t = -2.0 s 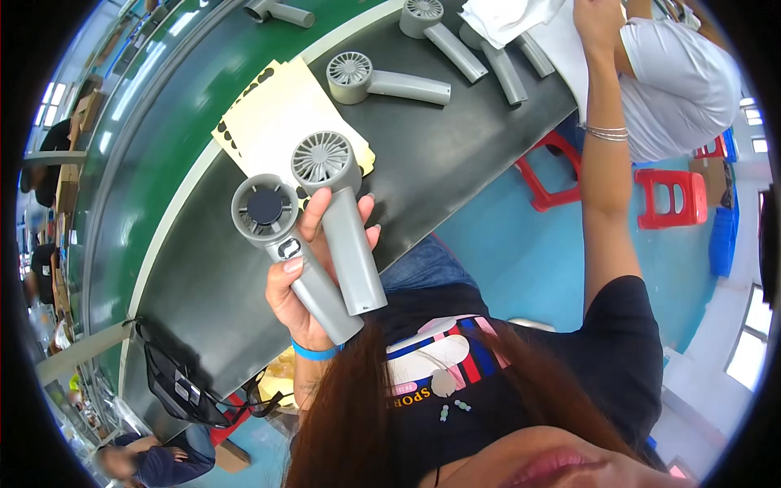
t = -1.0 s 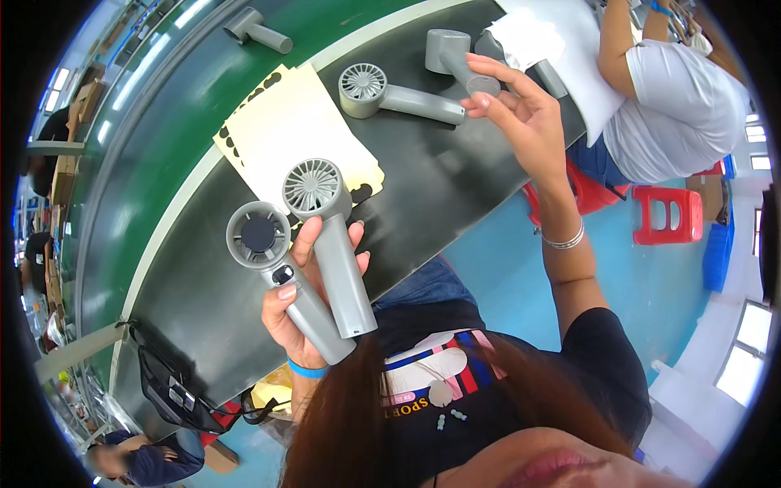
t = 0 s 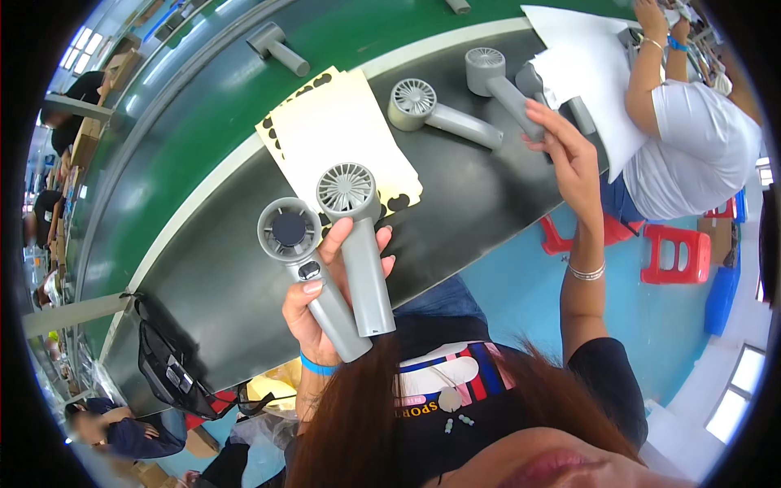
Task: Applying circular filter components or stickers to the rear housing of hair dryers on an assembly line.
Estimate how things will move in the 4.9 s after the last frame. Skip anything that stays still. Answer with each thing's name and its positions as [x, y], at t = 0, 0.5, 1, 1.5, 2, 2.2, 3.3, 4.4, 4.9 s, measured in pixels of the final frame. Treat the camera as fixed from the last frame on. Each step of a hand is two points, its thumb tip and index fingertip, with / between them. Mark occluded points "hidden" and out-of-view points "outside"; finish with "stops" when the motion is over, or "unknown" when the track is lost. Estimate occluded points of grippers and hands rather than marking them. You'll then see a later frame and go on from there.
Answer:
gray handheld fan with black hub: [311, 278] [299, 250] [289, 241] [274, 242] [249, 235] [243, 238] [218, 249] [149, 297] [140, 296]
gray handheld fan: [358, 244] [325, 242] [301, 236] [279, 239] [239, 233] [237, 226] [213, 252] [167, 298] [167, 298]
gray handheld fan: [504, 91] [485, 109] stops
left hand: [313, 285]/[349, 220] [291, 243]/[339, 181] [269, 224]/[310, 184] [247, 231]/[285, 189] [230, 221]/[260, 174] unknown
right hand: [549, 136]/[528, 113] [454, 205]/[431, 175] [345, 264]/[311, 233] [314, 248]/[290, 229] [297, 247]/[283, 219] [296, 242]/[284, 211] [276, 268]/[252, 270] [288, 219]/[278, 216] [291, 208]/[282, 205]

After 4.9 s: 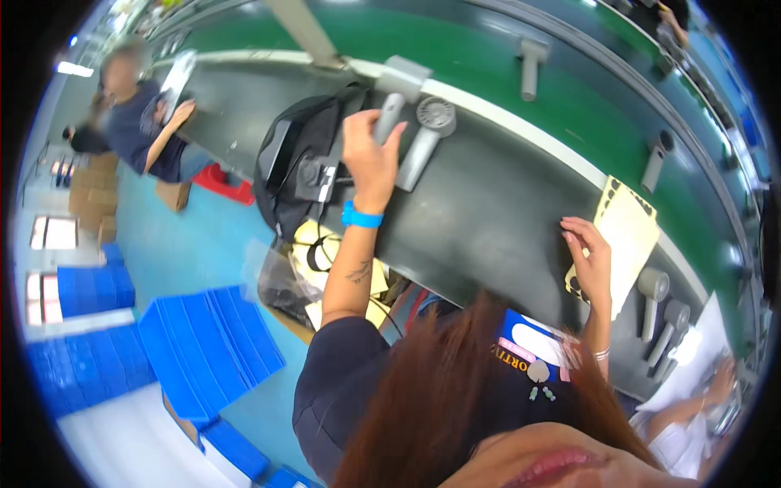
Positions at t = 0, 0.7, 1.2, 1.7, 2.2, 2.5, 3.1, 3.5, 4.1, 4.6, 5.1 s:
gray handheld fan with black hub: [395, 98] [374, 116] stops
gray handheld fan: [652, 300] [652, 300] [652, 300] [652, 300] [658, 276] [663, 270] [656, 276] stops
gray handheld fan: [531, 66] [531, 66] [506, 91] [488, 168] [495, 161] stops
gray handheld fan with black hub: [658, 159] [644, 139] [602, 189] [520, 198] [526, 193] [500, 172] [498, 176] [498, 176] [506, 180] [537, 203] [561, 218]
black oval sticker: hidden hidden hidden hidden hidden hidden [587, 272] [589, 273] [616, 283] [592, 268] [580, 257]
left hand: [400, 125]/[378, 118] [490, 75]/[474, 61] [512, 129]/[512, 127] [480, 200]/[476, 178] [531, 236]/[546, 208] [509, 213]/[522, 183] [565, 271]/[589, 239] unknown
right hand: [572, 235]/[568, 224] [634, 146]/[636, 159] [589, 218]/[592, 212] [616, 272]/[633, 262] [651, 279]/[638, 261] [637, 274]/[643, 281] [585, 269]/[590, 264] [587, 272]/[591, 270] [621, 290]/[623, 288] [600, 275]/[606, 270] [590, 264]/[609, 253]

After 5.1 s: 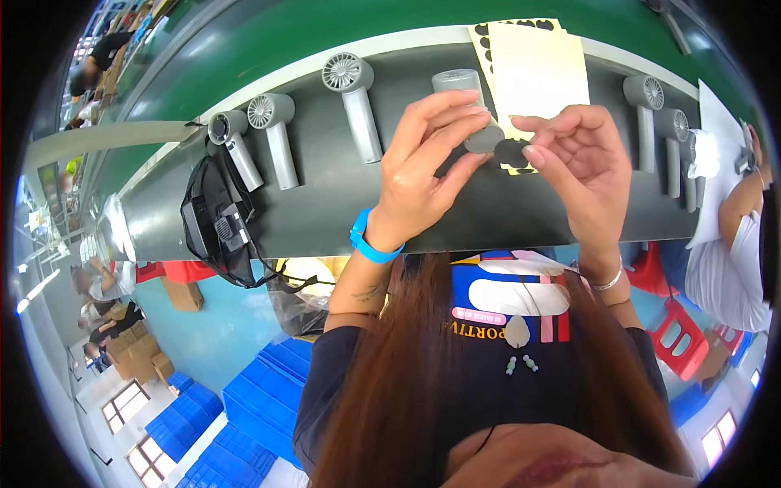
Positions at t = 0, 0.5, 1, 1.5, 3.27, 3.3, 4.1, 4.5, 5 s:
gray handheld fan: [355, 104] [355, 104] [355, 104] [355, 104] [355, 104] [355, 104] [355, 104] [364, 98] [373, 94]
gray handheld fan with black hub: [469, 112] [476, 115] [479, 113] [478, 113] [476, 111] [479, 110] [451, 47] outside outside
black oval sticker: [512, 152] [508, 151] [508, 147] [506, 143] [501, 144] [498, 142] hidden hidden hidden
left hand: [479, 155]/[486, 120] [488, 164]/[495, 118] [490, 167]/[500, 118] [491, 159]/[499, 116] [498, 150]/[508, 126] [501, 149]/[512, 130] [439, 138]/[458, 102] [381, 140]/[363, 127] [369, 107]/[393, 109]
right hand: [534, 153]/[554, 125] [530, 154]/[549, 130] [527, 149]/[552, 124] [528, 146]/[553, 123] [542, 130]/[548, 102] [547, 128]/[549, 101] [458, 64]/[437, 53] outside [520, 99]/[513, 77]

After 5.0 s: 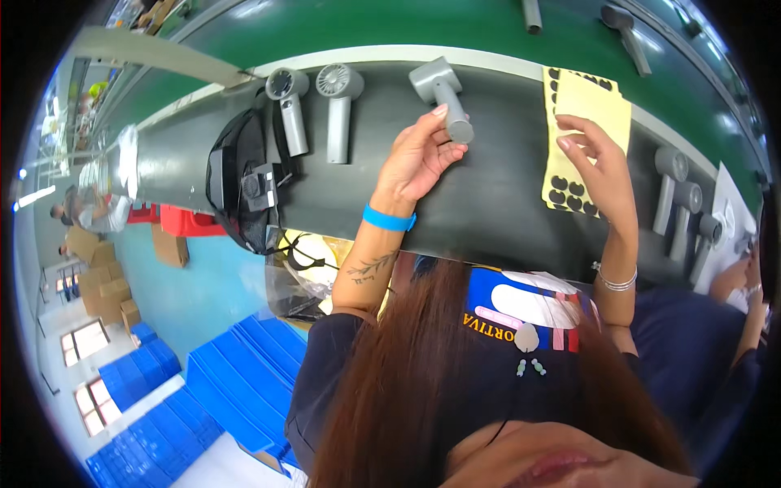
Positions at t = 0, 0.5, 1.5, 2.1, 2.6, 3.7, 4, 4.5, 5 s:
gray handheld fan: [444, 98] [503, 101] [565, 108] [577, 100] [544, 111] [526, 96] [528, 95] [554, 109] [561, 109]
black oval sticker: hidden [586, 205] [574, 199] [577, 152] [574, 80] [571, 103] [567, 144] [555, 158] [552, 159]
left hand: [439, 108]/[456, 116] [489, 118]/[516, 117] [575, 148]/[576, 136] [567, 111]/[586, 123] [545, 116]/[571, 116] [519, 138]/[520, 99] [528, 152]/[528, 110] [533, 176]/[544, 129] [532, 171]/[543, 133]
right hand: [565, 138]/[562, 119] [586, 194]/[602, 175] [581, 200]/[586, 198] [633, 173]/[659, 155] [572, 160]/[621, 96] [574, 128]/[587, 108] [578, 150]/[593, 117] [569, 161]/[592, 123] [564, 164]/[587, 127]

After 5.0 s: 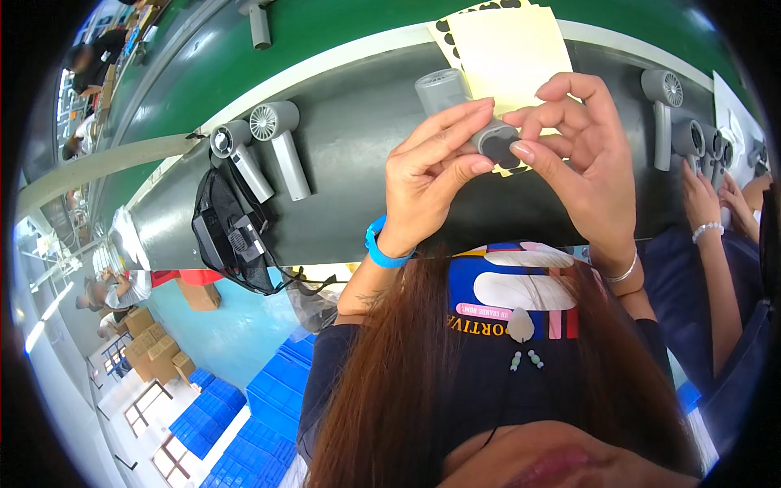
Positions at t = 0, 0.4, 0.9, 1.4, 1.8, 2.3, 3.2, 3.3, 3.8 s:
gray handheld fan: [465, 116] [461, 115] [471, 113] [486, 113] [491, 118] [453, 121] outside stops
left hand: [487, 162]/[487, 113] [486, 164]/[486, 113] [487, 163]/[487, 114] [490, 163]/[490, 119] [498, 167]/[498, 124] [490, 167]/[492, 128] outside outside outside
right hand: [519, 149]/[537, 92] [518, 149]/[535, 95] [517, 149]/[536, 97] [522, 151]/[539, 98] [533, 148]/[557, 96] [529, 139]/[551, 93] [514, 113]/[508, 102] [517, 115]/[512, 105] [522, 132]/[517, 122]

